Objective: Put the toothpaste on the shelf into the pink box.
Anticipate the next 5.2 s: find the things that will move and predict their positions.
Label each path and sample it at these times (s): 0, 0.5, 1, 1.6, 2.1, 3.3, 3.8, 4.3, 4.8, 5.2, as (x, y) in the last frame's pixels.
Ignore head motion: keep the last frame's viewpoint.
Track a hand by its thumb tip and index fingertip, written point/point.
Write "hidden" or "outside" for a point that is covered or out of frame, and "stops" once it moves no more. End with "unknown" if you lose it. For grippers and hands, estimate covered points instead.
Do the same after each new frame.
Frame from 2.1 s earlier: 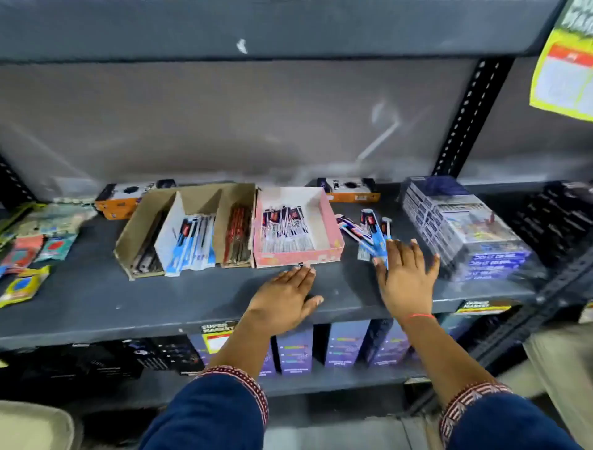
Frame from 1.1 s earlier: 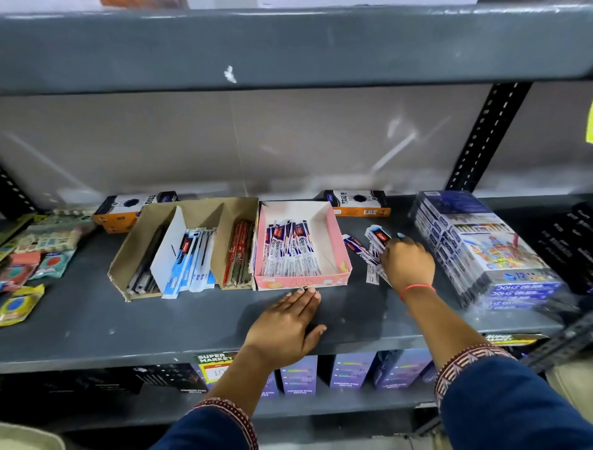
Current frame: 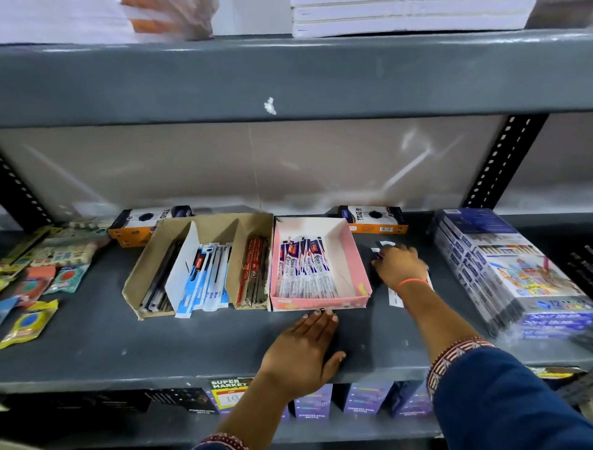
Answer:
white and purple toothpaste packet: (380, 257) (385, 264) (430, 243) (404, 305) (407, 279) (340, 253) (325, 268) stops
white and purple toothpaste packet: (396, 296) (396, 296) (396, 296) hidden hidden hidden hidden hidden (399, 268) (382, 277)
left hand: (344, 341)/(334, 323) (340, 340)/(331, 333) (346, 347)/(338, 315) (343, 359)/(338, 310) (346, 356)/(338, 305) (280, 334)/(274, 328) (282, 348)/(276, 339) (304, 353)/(295, 308) (335, 351)/(326, 308) (336, 359)/(326, 309)
right hand: (379, 259)/(386, 250) (375, 258)/(379, 259) (443, 214)/(444, 211) (409, 271)/(421, 282) (396, 297)/(405, 309) (345, 263)/(342, 250) (350, 264)/(343, 257) (413, 303)/(402, 293) (416, 297)/(410, 292) (401, 288)/(401, 288)

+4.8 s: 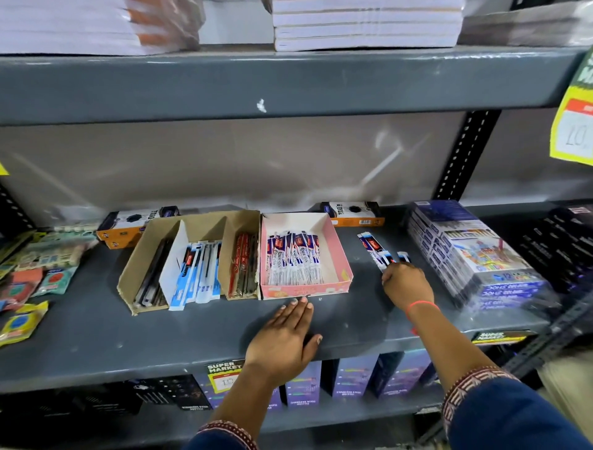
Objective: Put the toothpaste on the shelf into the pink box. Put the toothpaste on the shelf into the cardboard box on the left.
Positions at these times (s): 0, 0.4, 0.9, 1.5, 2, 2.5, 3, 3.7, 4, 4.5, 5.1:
white and purple toothpaste packet: (376, 253) (362, 263) (363, 264) (385, 235) (352, 235) (308, 249) (309, 255) (311, 259) (311, 259) hidden hidden
blue toothpaste packet: (368, 275) (368, 275) (368, 275) (368, 275) (368, 275) (368, 275) (368, 275) (400, 279) (391, 281) (294, 255) (264, 279)
left hand: (322, 329)/(312, 293) (323, 334)/(312, 293) (324, 333)/(313, 293) (320, 341)/(311, 294) (304, 341)/(302, 298) (266, 321)/(262, 330) (268, 330)/(260, 294) (262, 339)/(259, 295) (262, 340)/(258, 295) (263, 337)/(258, 296) (237, 361)/(232, 307)
right hand: (392, 279)/(387, 276) (379, 273)/(379, 274) (372, 279)/(378, 277) (372, 269)/(384, 264) (346, 260)/(347, 260) (319, 259)/(316, 257) (318, 262)/(321, 260) (420, 292)/(426, 286) (393, 287)/(397, 287) (305, 283)/(310, 277) (278, 295)/(283, 286)

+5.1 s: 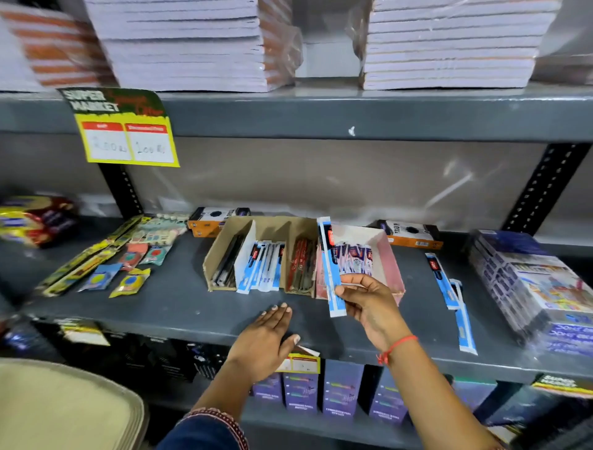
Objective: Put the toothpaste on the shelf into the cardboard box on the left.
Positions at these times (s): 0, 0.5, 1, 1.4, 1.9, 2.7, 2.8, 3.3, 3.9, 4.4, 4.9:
blue toothpaste packet: (331, 266) (263, 272) (254, 263) (267, 262) (260, 266) stops
blue toothpaste packet: (442, 280) (442, 280) (442, 280) (442, 280) (442, 280) (439, 276) (436, 273) (429, 273) (422, 275) (399, 264) (380, 251)
left hand: (293, 339)/(289, 298) (220, 327)/(234, 297) (217, 310)/(221, 314) (219, 323)/(222, 313) (245, 320)/(241, 300) (341, 326)/(339, 298) (339, 325)/(339, 299) (339, 327)/(331, 325) (340, 326)/(339, 301) (336, 326)/(338, 302) (326, 332)/(326, 307)
right hand: (333, 292)/(339, 284) (266, 291)/(265, 285) (256, 277)/(249, 274) (262, 269)/(261, 268) (317, 263)/(309, 253) (444, 296)/(456, 289) (440, 289)/(454, 284) (437, 294)/(448, 294) (427, 292)/(431, 291) (402, 297)/(409, 291) (372, 288)/(380, 283)

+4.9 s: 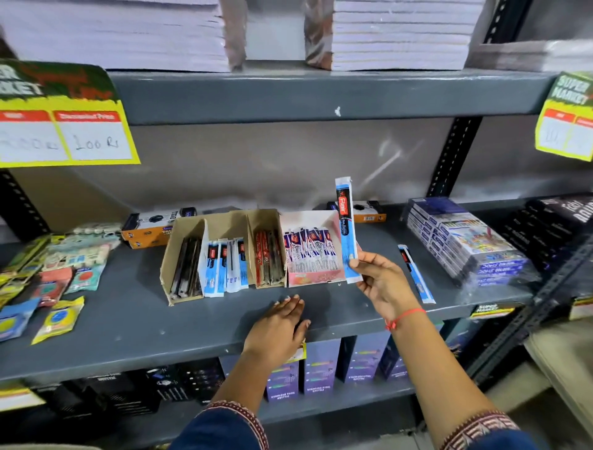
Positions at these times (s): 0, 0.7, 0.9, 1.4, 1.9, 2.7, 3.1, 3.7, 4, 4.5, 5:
blue toothpaste packet: (347, 229) (231, 255) (209, 256) (214, 264) stops
blue toothpaste packet: (416, 274) (416, 274) (416, 274) (416, 274) (416, 274) (418, 273) (411, 272) (403, 256) (378, 244) (302, 249) (218, 268)
left hand: (308, 316)/(302, 293) (217, 318)/(214, 299) (216, 320)/(215, 303) (214, 331)/(219, 327) (212, 325)/(214, 320) (336, 309)/(326, 282) (336, 310)/(326, 283) (337, 310)/(327, 283) (336, 310)/(326, 285) (289, 311)/(286, 290) (188, 314)/(185, 307)
right hand: (347, 265)/(355, 258) (239, 271)/(238, 266) (222, 271)/(209, 271) (222, 275)/(216, 273) (251, 267)/(237, 266) (403, 263)/(399, 256) (415, 270)/(424, 264) (396, 263)/(399, 259) (373, 261)/(373, 247) (305, 267)/(300, 251) (225, 274)/(217, 266)

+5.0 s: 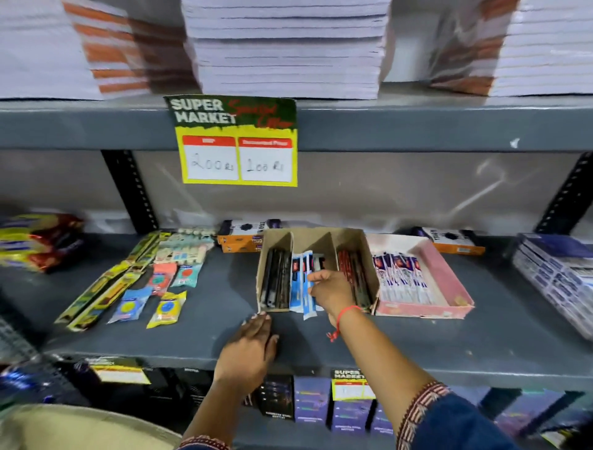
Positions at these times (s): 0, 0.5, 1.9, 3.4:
blue toothpaste packet: (308, 284) (304, 281) (323, 274) (332, 277)
left hand: (283, 328)/(272, 317) (272, 341)/(268, 333) (270, 336)/(267, 330) (268, 340)/(264, 330)
right hand: (314, 291)/(305, 281) (309, 283)/(302, 281) (326, 301)/(322, 294) (302, 301)/(315, 279)

